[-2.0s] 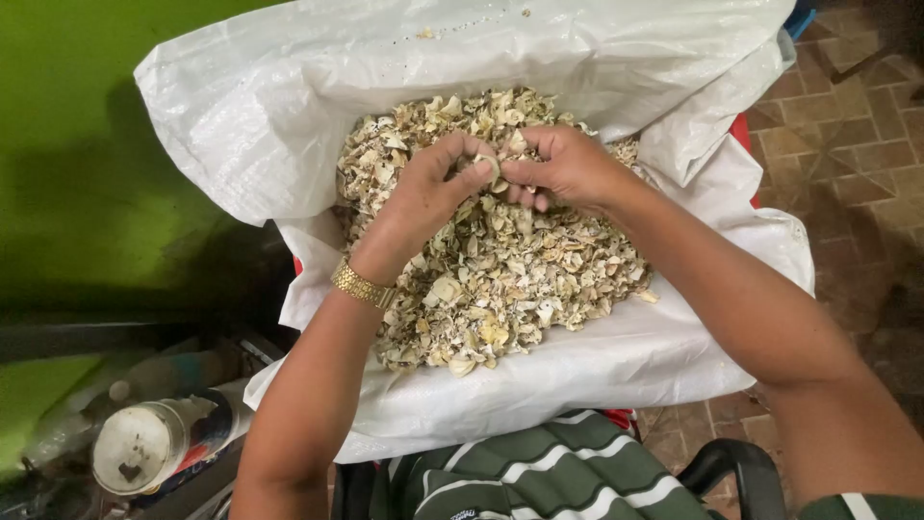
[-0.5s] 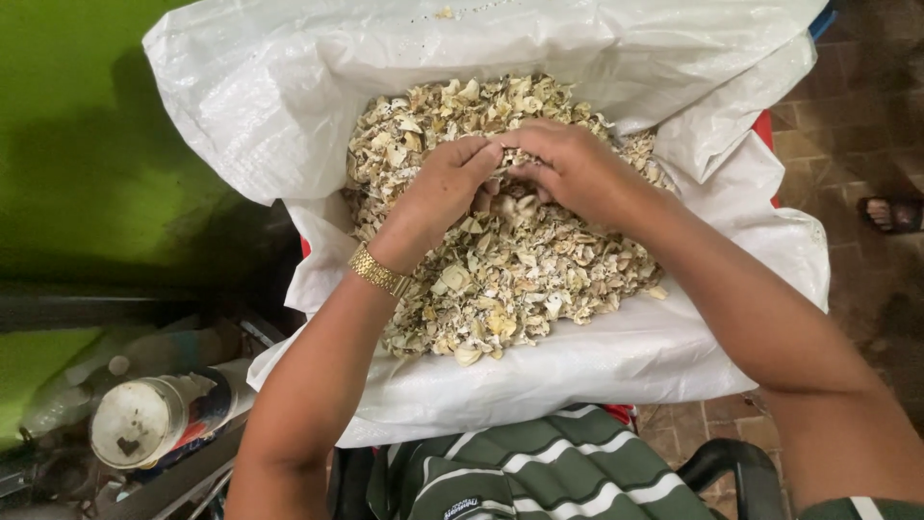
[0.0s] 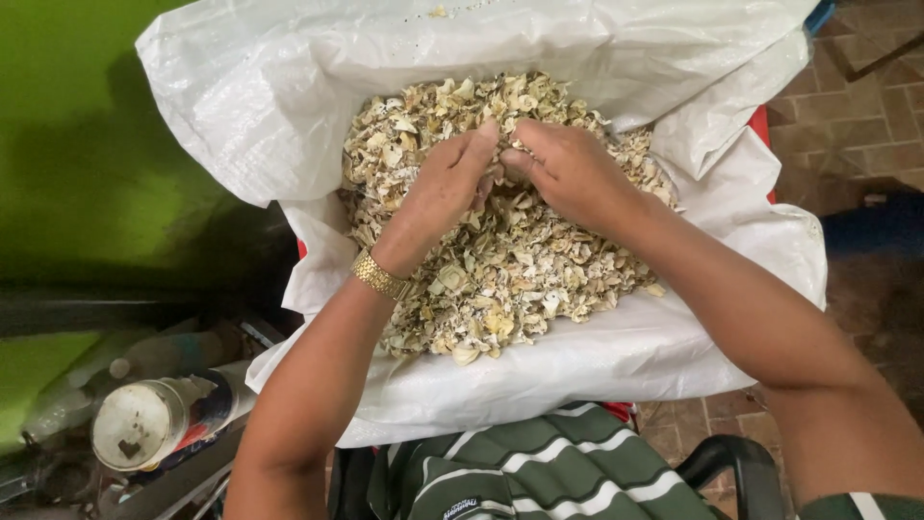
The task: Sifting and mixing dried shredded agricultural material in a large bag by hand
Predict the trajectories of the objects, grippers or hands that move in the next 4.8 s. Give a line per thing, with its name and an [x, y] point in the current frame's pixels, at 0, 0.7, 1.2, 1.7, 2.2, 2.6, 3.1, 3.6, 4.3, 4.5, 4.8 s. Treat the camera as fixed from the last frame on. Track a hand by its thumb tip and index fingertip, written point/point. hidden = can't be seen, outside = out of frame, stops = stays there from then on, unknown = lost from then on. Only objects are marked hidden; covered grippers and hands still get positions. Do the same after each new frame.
left hand: [491, 129]/[503, 167] [473, 143]/[490, 130] [458, 115]/[471, 145] [440, 102]/[427, 153] [455, 126]/[466, 118] [442, 95]/[435, 155] [447, 94]/[449, 161] [465, 108]/[463, 107] [482, 138]/[485, 144] [476, 122]/[475, 128] [474, 121]/[472, 129]
right hand: [506, 147]/[520, 165] [540, 107]/[508, 119] [530, 126]/[519, 152] [522, 135]/[513, 166] [525, 149]/[520, 163] [538, 145]/[503, 124] [504, 196]/[485, 166] [458, 265]/[462, 261] [501, 163]/[493, 157] [522, 153]/[495, 146] [493, 279]/[515, 277]

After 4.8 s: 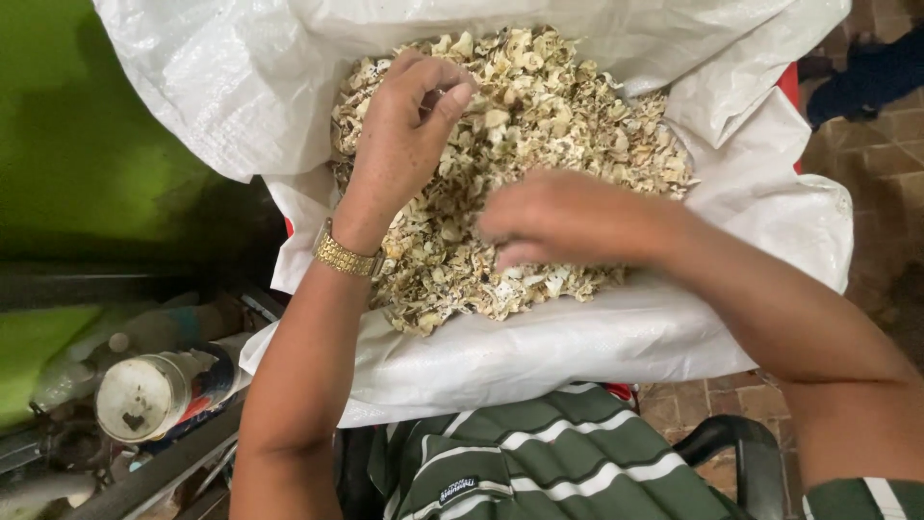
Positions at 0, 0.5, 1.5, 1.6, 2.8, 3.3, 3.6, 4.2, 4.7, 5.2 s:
left hand: [472, 88]/[471, 98] [477, 87]/[476, 98] [499, 114]/[512, 115] [516, 118]/[525, 106] [476, 109]/[492, 102] [458, 79]/[456, 111] [472, 86]/[464, 127] [452, 77]/[462, 95] [542, 198]/[552, 163] [471, 105]/[473, 96]
right hand: [493, 261]/[516, 258] [487, 220]/[492, 227] [517, 120]/[501, 148] [521, 118]/[516, 139] [614, 149]/[617, 149] [566, 147]/[570, 140] [538, 135]/[541, 129] [556, 90]/[560, 121] [585, 105]/[583, 86] [575, 128]/[595, 129]

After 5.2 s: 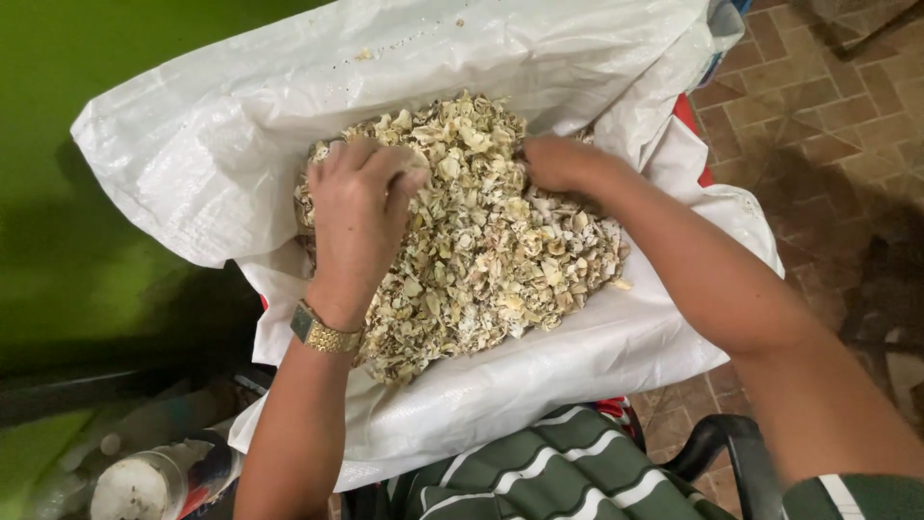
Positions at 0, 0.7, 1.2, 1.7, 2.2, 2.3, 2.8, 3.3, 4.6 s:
left hand: [415, 171]/[415, 163] [435, 177]/[435, 163] [420, 159]/[433, 147] [430, 182]/[437, 171] [471, 234]/[448, 141] [474, 247]/[455, 136] [431, 219]/[439, 154] [421, 198]/[429, 163] [403, 146]/[399, 186]
right hand: [522, 172]/[542, 169] [498, 171]/[507, 141] [464, 232]/[427, 165] [486, 225]/[427, 189] [467, 201]/[451, 194] [457, 191]/[456, 200] [471, 198]/[505, 171] [453, 187]/[480, 136] [545, 154]/[529, 138]

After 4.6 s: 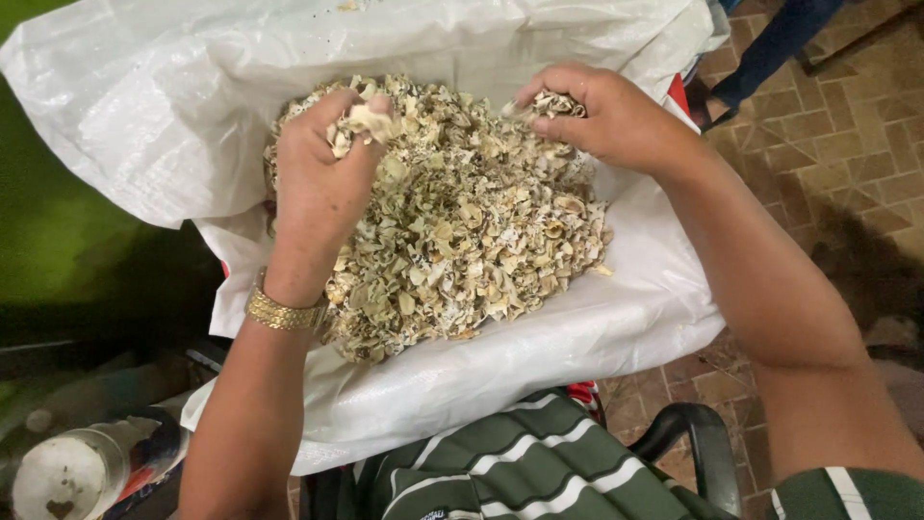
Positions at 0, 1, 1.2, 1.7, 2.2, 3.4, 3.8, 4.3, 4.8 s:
left hand: [385, 103]/[378, 148] [360, 165]/[399, 94] [385, 143]/[397, 91] [384, 122]/[399, 124] [393, 128]/[405, 126] [469, 213]/[453, 106] [390, 176]/[435, 171] [402, 137]/[398, 176] [401, 138]/[402, 135]
right hand: [534, 127]/[518, 110] [582, 288]/[564, 208] [572, 286]/[565, 255] [524, 182]/[491, 137] [497, 95]/[540, 126] [503, 176]/[511, 143] [504, 185]/[505, 177] [503, 88]/[496, 98] [533, 103]/[544, 107]

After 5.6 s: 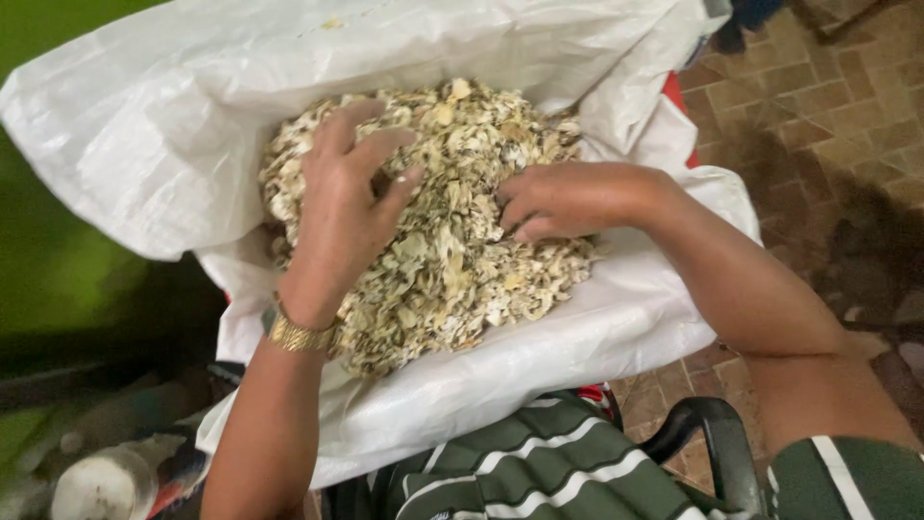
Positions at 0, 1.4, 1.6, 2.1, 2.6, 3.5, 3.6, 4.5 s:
small silvery plastic bag with blue print: [713, 14] [697, 23] [660, 115] [658, 110] [686, 70] [668, 62] [662, 52] hidden
left hand: [417, 166]/[413, 140] [420, 153]/[410, 123] [415, 155]/[405, 117] [417, 163]/[402, 123] [422, 163]/[414, 127] [421, 170]/[417, 128] [421, 174]/[415, 135] [347, 141]/[319, 138]
right hand: [521, 237]/[510, 238] [653, 108]/[652, 89] [634, 154]/[634, 140] [593, 192]/[594, 180] [629, 151]/[621, 136] [655, 97]/[652, 80] [655, 97]/[652, 77] [490, 108]/[526, 109]

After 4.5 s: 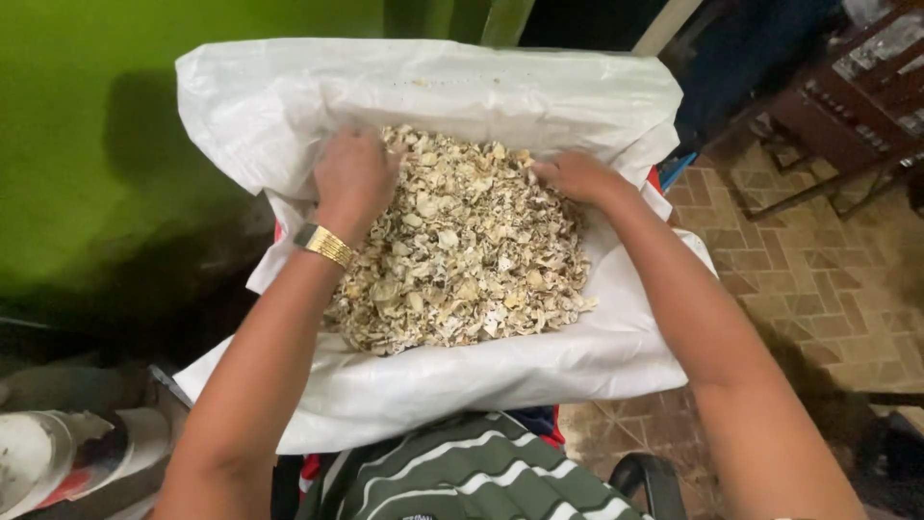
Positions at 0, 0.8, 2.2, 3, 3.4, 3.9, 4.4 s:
left hand: [402, 161]/[379, 157] [434, 123]/[397, 140] [423, 169]/[413, 142] [455, 239]/[406, 249] [484, 230]/[437, 196] [428, 202]/[420, 215] [453, 179]/[414, 164]
right hand: [520, 162]/[544, 177] [477, 139]/[503, 172] [536, 224]/[489, 194] [483, 245]/[486, 208] [456, 222]/[484, 192] [458, 231]/[469, 233] [511, 224]/[470, 198]

